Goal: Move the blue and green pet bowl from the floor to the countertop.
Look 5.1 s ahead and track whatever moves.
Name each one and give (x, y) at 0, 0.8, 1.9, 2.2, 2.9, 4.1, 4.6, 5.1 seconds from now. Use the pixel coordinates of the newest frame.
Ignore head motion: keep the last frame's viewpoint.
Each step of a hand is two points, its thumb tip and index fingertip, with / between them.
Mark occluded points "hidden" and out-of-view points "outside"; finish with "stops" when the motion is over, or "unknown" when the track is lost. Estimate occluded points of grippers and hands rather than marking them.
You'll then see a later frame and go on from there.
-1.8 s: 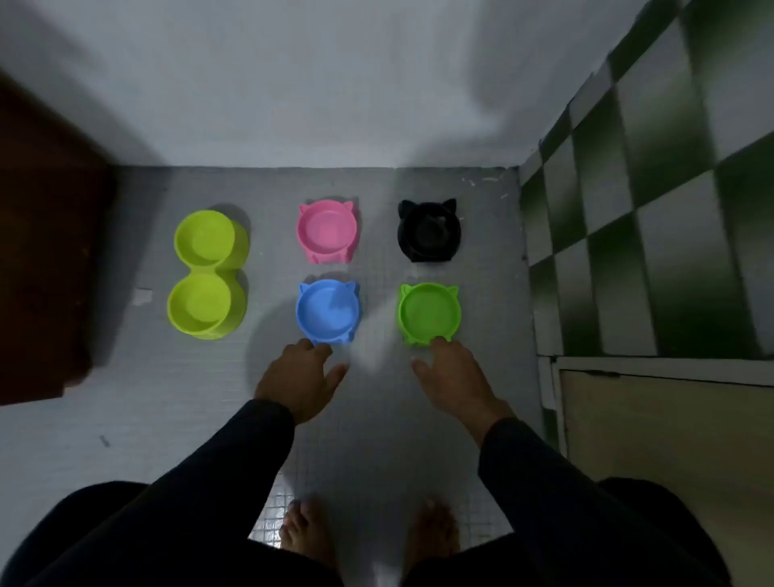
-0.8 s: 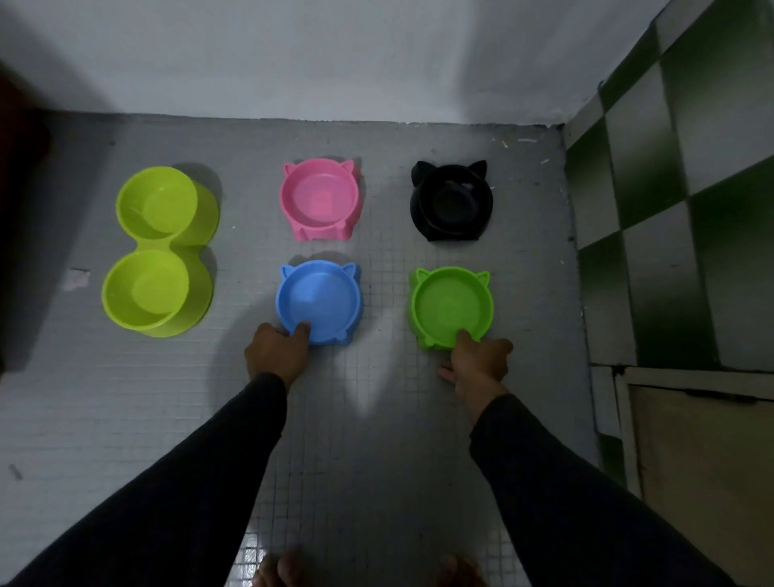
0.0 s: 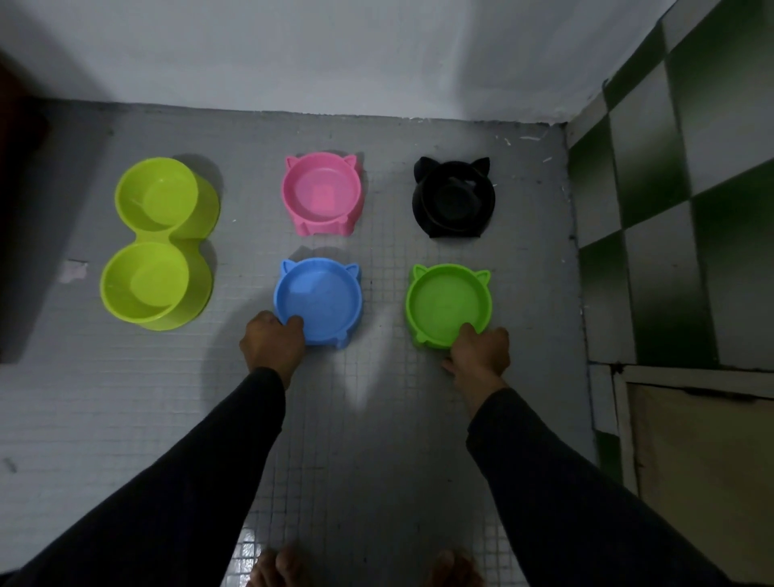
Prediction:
green cat-shaped pet bowl: (449, 305) (433, 289) hidden hidden hidden hidden hidden hidden
left hand: (297, 315)/(291, 329) (297, 307)/(271, 292) unknown
right hand: (459, 325)/(476, 336) (449, 312)/(478, 291) unknown

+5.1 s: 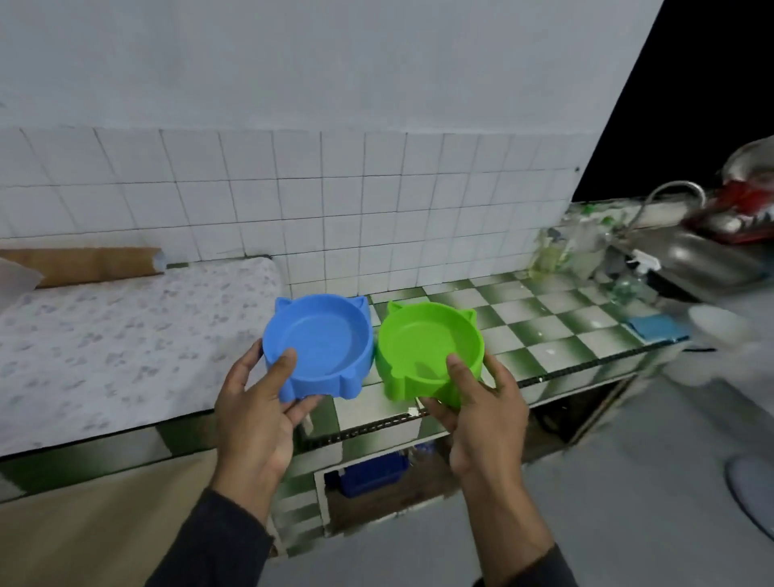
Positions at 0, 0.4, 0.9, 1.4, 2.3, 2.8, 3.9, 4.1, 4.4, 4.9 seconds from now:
blue cat-shaped pet bowl: (319, 344) (432, 319) (463, 285) (459, 277) (447, 303) (440, 318) (437, 325) (438, 325) (441, 319) (441, 319)
green cat-shaped pet bowl: (429, 350) (534, 328) (545, 282) (525, 268) (493, 287) (483, 301) (479, 311) stops
left hand: (292, 351)/(268, 335) (417, 321)/(398, 306) (451, 281)/(436, 275) (449, 275)/(438, 272) (442, 306)/(426, 304) (433, 320)/(418, 320) (429, 331)/(422, 329) (430, 332)/(426, 330) (433, 332)/(436, 325) (448, 320)/(431, 329)
right hand: (449, 357)/(475, 343) (548, 341)/(571, 337) (555, 297)/(574, 293) (531, 279)/(543, 275) (499, 298)/(503, 291) (488, 312)/(494, 305) (494, 316)/(493, 316) (491, 321)/(488, 320) (492, 325)/(492, 323) (495, 314)/(498, 305)

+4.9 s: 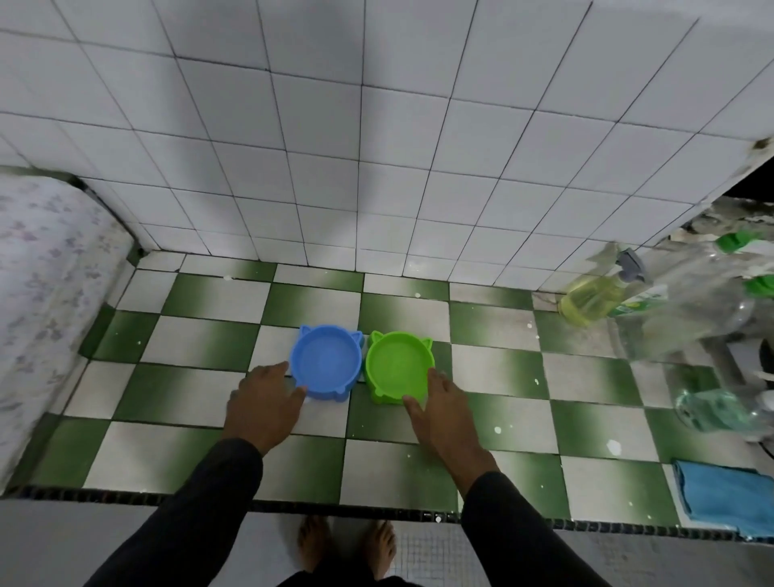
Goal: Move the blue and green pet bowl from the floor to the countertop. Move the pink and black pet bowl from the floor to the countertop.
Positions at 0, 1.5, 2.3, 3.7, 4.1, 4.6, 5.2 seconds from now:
left hand: (304, 383)/(287, 379) outside unknown
right hand: (406, 394)/(433, 369) outside outside outside outside outside outside

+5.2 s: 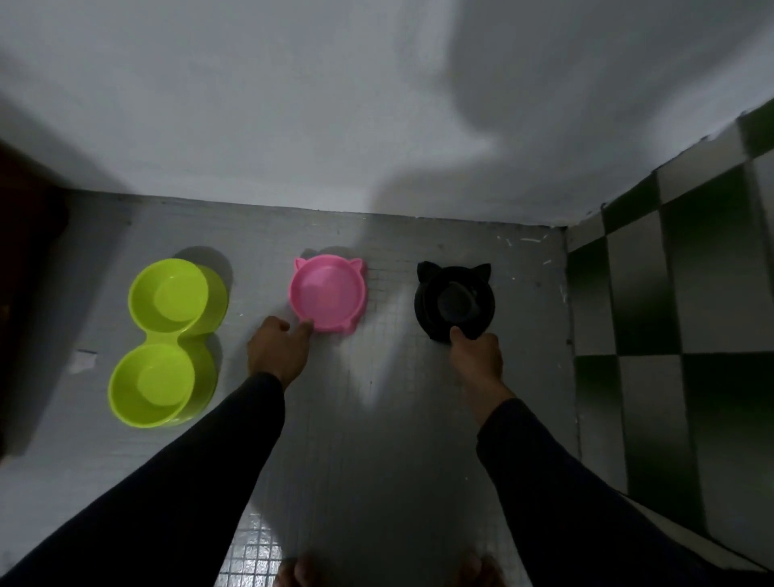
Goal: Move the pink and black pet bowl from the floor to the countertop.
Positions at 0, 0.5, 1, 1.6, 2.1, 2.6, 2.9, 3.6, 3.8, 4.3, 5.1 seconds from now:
pink cat-shaped pet bowl: (328, 293) (327, 293) (327, 294) (330, 292) (339, 288) (336, 245) hidden hidden hidden hidden hidden
black cat-shaped pet bowl: (455, 303) (455, 304) (455, 304) (448, 303) (437, 297) (535, 250) hidden hidden hidden hidden hidden
left hand: (310, 320)/(290, 332) (317, 301)/(299, 327) (309, 310)/(303, 321) (321, 307)/(290, 292) (326, 305)/(296, 280) (306, 267)/(253, 213) unknown
right hand: (454, 328)/(475, 341) (461, 325)/(489, 338) (470, 324)/(482, 330) (457, 325)/(480, 320) (447, 321)/(483, 297) (575, 299)/(641, 246) unknown

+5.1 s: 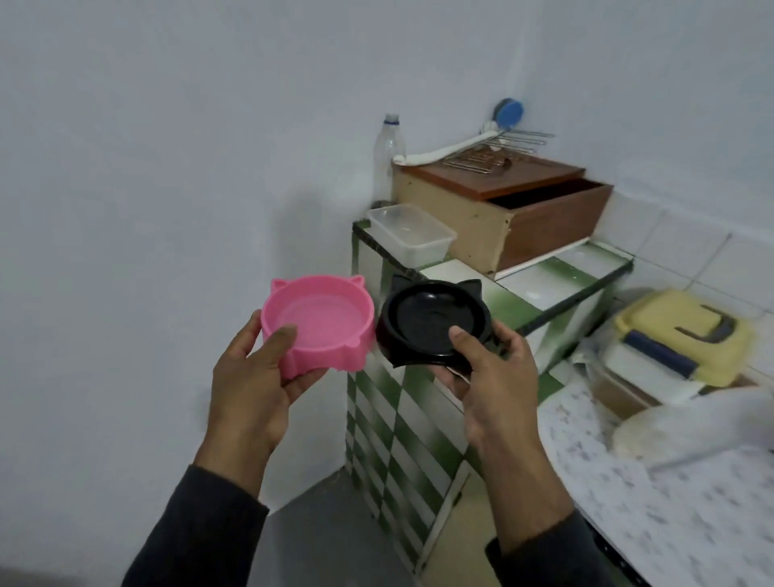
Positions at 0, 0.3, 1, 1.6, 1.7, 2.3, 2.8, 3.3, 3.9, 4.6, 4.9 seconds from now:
pink cat-shaped pet bowl: (318, 323) (406, 368) outside hidden hidden hidden hidden hidden hidden hidden hidden
black cat-shaped pet bowl: (434, 323) (544, 402) outside hidden hidden hidden hidden hidden hidden hidden hidden
left hand: (296, 329)/(273, 306) (381, 377)/(363, 342) outside unknown
right hand: (451, 331)/(480, 318) (571, 426)/(617, 413) unknown

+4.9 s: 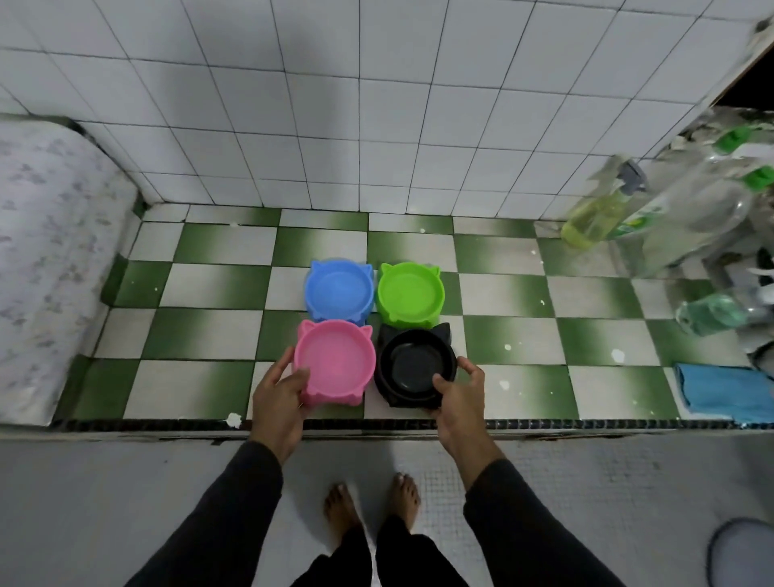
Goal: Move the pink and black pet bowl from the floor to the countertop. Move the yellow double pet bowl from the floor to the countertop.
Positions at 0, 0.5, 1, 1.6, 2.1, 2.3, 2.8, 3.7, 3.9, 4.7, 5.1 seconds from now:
left hand: (311, 372)/(300, 347) (317, 372)/(299, 352) (311, 372)/(302, 355) (303, 372)/(300, 353) (318, 376)/(305, 370) (319, 374)/(302, 365) (339, 353)/(331, 329) (8, 412)/outside outside outside unknown
right hand: (430, 382)/(454, 358) (434, 376)/(455, 356) (451, 367)/(458, 357) (444, 375)/(448, 375) (440, 387)/(448, 378) (441, 388)/(450, 379) (431, 342)/(435, 326) (156, 332)/(158, 284) outside outside outside

